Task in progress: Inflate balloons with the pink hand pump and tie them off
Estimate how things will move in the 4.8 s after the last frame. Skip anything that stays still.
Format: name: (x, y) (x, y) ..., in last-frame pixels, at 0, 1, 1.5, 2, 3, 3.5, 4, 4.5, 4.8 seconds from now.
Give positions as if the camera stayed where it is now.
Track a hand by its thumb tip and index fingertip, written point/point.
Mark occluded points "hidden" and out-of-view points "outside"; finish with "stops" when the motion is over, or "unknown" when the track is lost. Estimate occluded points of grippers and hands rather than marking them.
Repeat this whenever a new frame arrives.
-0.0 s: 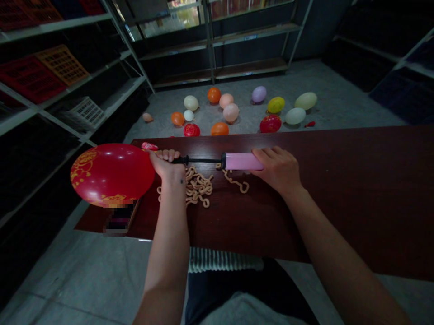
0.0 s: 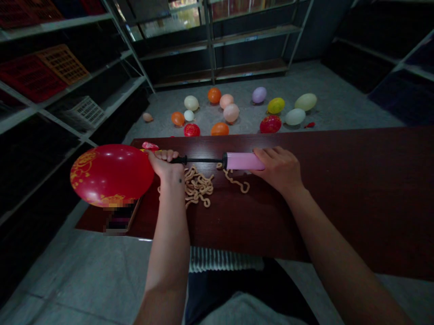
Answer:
red balloon with gold print: (113, 175) (126, 159) (128, 160) (106, 174) (136, 157) (111, 165) (96, 174) (123, 155) (130, 156)
pink hand pump: (239, 162) (231, 167) (230, 165) (241, 161) (231, 166) (236, 163) (241, 162) (231, 166) (227, 165)
left hand: (147, 149)/(159, 160) (172, 138)/(185, 160) (170, 143)/(177, 159) (149, 149)/(155, 160) (179, 139)/(190, 160) (159, 145)/(165, 159) (141, 146)/(152, 160) (172, 138)/(186, 160) (175, 140)/(183, 159)
right hand: (250, 165)/(255, 152) (238, 177)/(248, 162) (238, 174)/(245, 158) (252, 165)/(258, 152) (238, 175)/(247, 162) (245, 170)/(250, 154) (250, 168)/(256, 154) (238, 176)/(247, 161) (238, 174)/(243, 158)

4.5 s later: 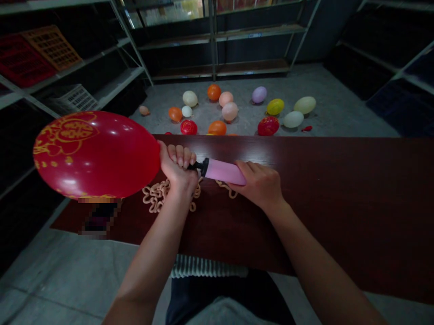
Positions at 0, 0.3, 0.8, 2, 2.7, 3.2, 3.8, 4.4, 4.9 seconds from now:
red balloon with gold print: (96, 155) (107, 156) (87, 167) (116, 154) (74, 176) (73, 159) (95, 154) (53, 173) (67, 157)
pink hand pump: (220, 171) (216, 168) (232, 165) (221, 169) (232, 166) (225, 172) (218, 169) (233, 168) (224, 173)
left hand: (157, 138)/(171, 162) (161, 139)/(169, 161) (143, 147)/(145, 159) (174, 142)/(176, 161) (138, 148)/(140, 162) (146, 136)/(154, 161) (162, 141)/(165, 161) (123, 139)/(137, 162) (144, 134)/(163, 161)
right hand: (227, 181)/(237, 165) (227, 179)/(234, 162) (241, 170)/(247, 156) (230, 178)/(237, 163) (243, 171)/(248, 155) (231, 182)/(239, 165) (225, 180)/(236, 164) (244, 172)/(251, 159) (230, 182)/(240, 168)

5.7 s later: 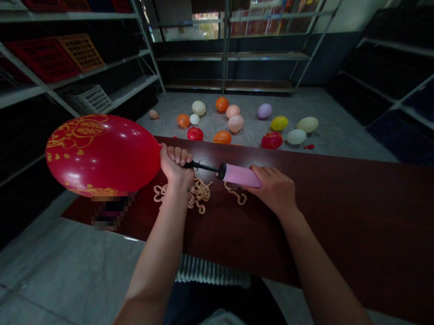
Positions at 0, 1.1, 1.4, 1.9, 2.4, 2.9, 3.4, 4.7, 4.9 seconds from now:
red balloon with gold print: (103, 155) (111, 155) (128, 154) (105, 169) (74, 176) (110, 149) (117, 155) (134, 133) (133, 127)
pink hand pump: (237, 175) (239, 176) (235, 175) (245, 174) (247, 174) (233, 178) (233, 177) (238, 176) (236, 174)
left hand: (165, 140)/(171, 161) (184, 141)/(195, 164) (184, 142)/(192, 163) (164, 147)/(169, 161) (151, 144)/(162, 162) (182, 138)/(191, 164) (175, 141)/(182, 163) (193, 134)/(202, 155) (190, 134)/(198, 151)
right hand: (244, 182)/(251, 169) (241, 184)/(251, 172) (239, 184)/(249, 171) (253, 179)/(260, 168) (252, 179)/(260, 167) (234, 189)/(247, 175) (236, 187)/(247, 171) stops

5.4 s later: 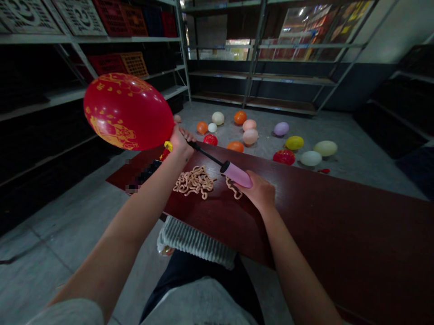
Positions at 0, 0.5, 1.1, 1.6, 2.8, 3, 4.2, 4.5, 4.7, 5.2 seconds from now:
red balloon with gold print: (128, 112) (127, 52) (179, 109) (127, 122) (176, 106) (158, 116) (180, 101) (176, 114) (162, 122) (109, 109)
pink hand pump: (235, 173) (243, 170) (241, 170) (232, 176) (242, 169) (237, 171) (252, 168) (247, 170) (240, 171) (234, 173)
left hand: (175, 122)/(181, 135) (193, 91)/(202, 114) (218, 128)/(220, 141) (175, 127)/(178, 139) (218, 120)/(220, 138) (202, 126)/(205, 141) (222, 122)/(229, 140) (218, 133)/(223, 146) (204, 135)/(208, 148) (168, 116)/(174, 133)
right hand: (237, 185)/(245, 173) (239, 182)/(248, 175) (240, 180)/(249, 174) (235, 186)/(243, 177) (242, 178)/(251, 172) (239, 181)/(248, 173) (247, 176)/(258, 168) (248, 177)/(254, 167) (246, 180)/(250, 171) (241, 182)/(246, 172)

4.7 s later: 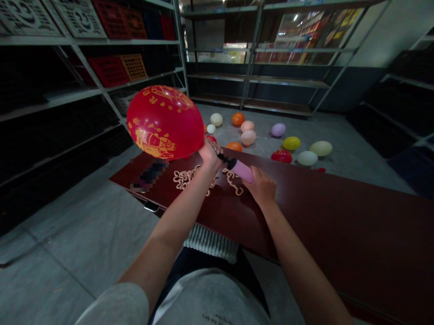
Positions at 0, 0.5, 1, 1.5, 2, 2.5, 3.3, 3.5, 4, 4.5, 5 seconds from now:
red balloon with gold print: (165, 122) (117, 109) (179, 79) (184, 104) (124, 114) (110, 73) (171, 113) (147, 135) (106, 122) (163, 71) (170, 119)
pink hand pump: (240, 169) (235, 171) (253, 165) (246, 166) (234, 172) (243, 168) (241, 168) (232, 173) (230, 174) (251, 166) (240, 169)
left hand: (205, 135)/(210, 146) (172, 116)/(178, 132) (222, 106)/(229, 125) (225, 127)/(228, 140) (175, 121)/(182, 138) (183, 99)/(190, 120) (215, 129)/(219, 144) (192, 136)/(198, 150) (163, 123)/(169, 138) (221, 106)/(227, 128) (210, 132)/(216, 147)
right hand: (246, 178)/(250, 169) (241, 179)/(245, 169) (251, 173)/(258, 167) (245, 175)/(252, 168) (237, 180)/(244, 171) (241, 178)/(248, 169) (241, 177)/(247, 169) (235, 181)/(243, 172) (234, 183)/(241, 172) (245, 176)/(252, 169) (241, 178)/(247, 170)

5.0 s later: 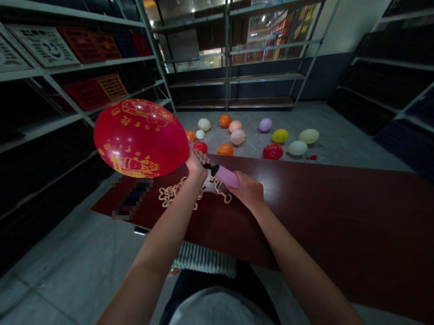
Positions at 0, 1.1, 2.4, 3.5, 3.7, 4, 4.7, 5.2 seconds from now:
red balloon with gold print: (141, 138) (97, 114) (85, 164) (139, 147) (117, 158) (93, 175) (157, 115) (137, 143)
pink hand pump: (225, 175) (230, 172) (216, 183) (226, 176) (222, 181) (219, 183) (241, 169) (229, 176)
left hand: (188, 143)/(196, 158) (167, 122)/(179, 140) (142, 151)/(148, 162) (187, 147)/(191, 159) (170, 154)/(174, 165) (150, 160)/(152, 169) (208, 130)/(212, 145) (186, 147)/(189, 157)
right hand: (228, 184)/(234, 174) (233, 182)/(238, 172) (223, 190)/(228, 177) (229, 183)/(236, 174) (226, 188)/(232, 177) (223, 191)/(230, 179) (240, 177)/(249, 168) (233, 182)/(239, 172)

